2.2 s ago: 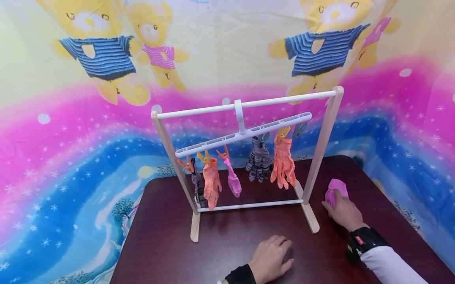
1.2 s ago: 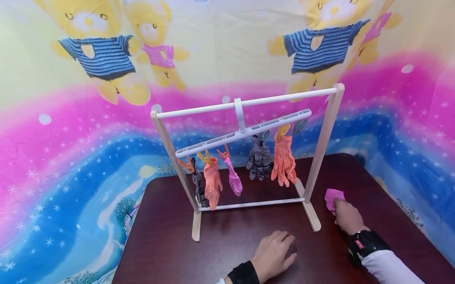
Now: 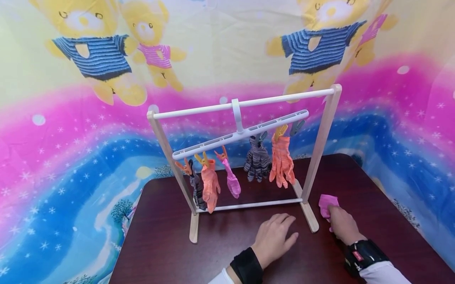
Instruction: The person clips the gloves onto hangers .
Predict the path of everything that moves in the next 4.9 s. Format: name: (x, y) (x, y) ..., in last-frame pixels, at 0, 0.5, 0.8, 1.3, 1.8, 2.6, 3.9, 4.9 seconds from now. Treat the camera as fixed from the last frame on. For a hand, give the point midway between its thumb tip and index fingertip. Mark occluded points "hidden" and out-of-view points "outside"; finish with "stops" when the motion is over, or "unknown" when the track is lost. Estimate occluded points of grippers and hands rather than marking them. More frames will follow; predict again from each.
pink glove: (327, 206) (325, 210) (325, 210) (323, 209) (321, 207) (316, 206) (310, 204) (307, 205)
left hand: (299, 226) (303, 221) (304, 215) (308, 208) (316, 194) (313, 173) (307, 145) (306, 134)
right hand: (336, 220) (333, 223) (331, 220) (327, 217) (323, 213) (319, 211) (313, 211) (311, 211)

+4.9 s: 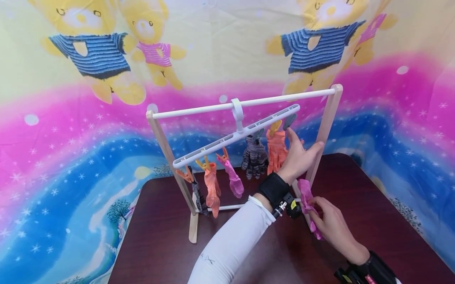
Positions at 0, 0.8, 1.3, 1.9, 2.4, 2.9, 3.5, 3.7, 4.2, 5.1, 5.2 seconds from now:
left hand: (306, 133) (297, 127) (293, 127) (286, 125) (275, 123) (272, 117) (271, 115) (277, 115) (293, 121) (311, 132) (312, 134)

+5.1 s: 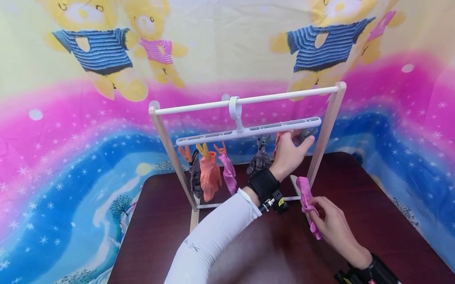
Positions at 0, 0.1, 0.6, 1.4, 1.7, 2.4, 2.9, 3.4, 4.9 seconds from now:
pink glove: (307, 203) (307, 202) (308, 202) (302, 207) (302, 205) (302, 200) (306, 196) (306, 193) (309, 187)
white clip hanger with gloves: (242, 133) (241, 133) (241, 134) (237, 135) (237, 135) (234, 134) (234, 135) (232, 136) (229, 136)
left hand: (314, 132) (315, 134) (320, 144) (317, 158) (314, 158) (306, 157) (306, 157) (306, 160) (307, 155)
right hand: (312, 209) (312, 208) (313, 208) (306, 209) (306, 208) (307, 205) (309, 201) (310, 197) (315, 191)

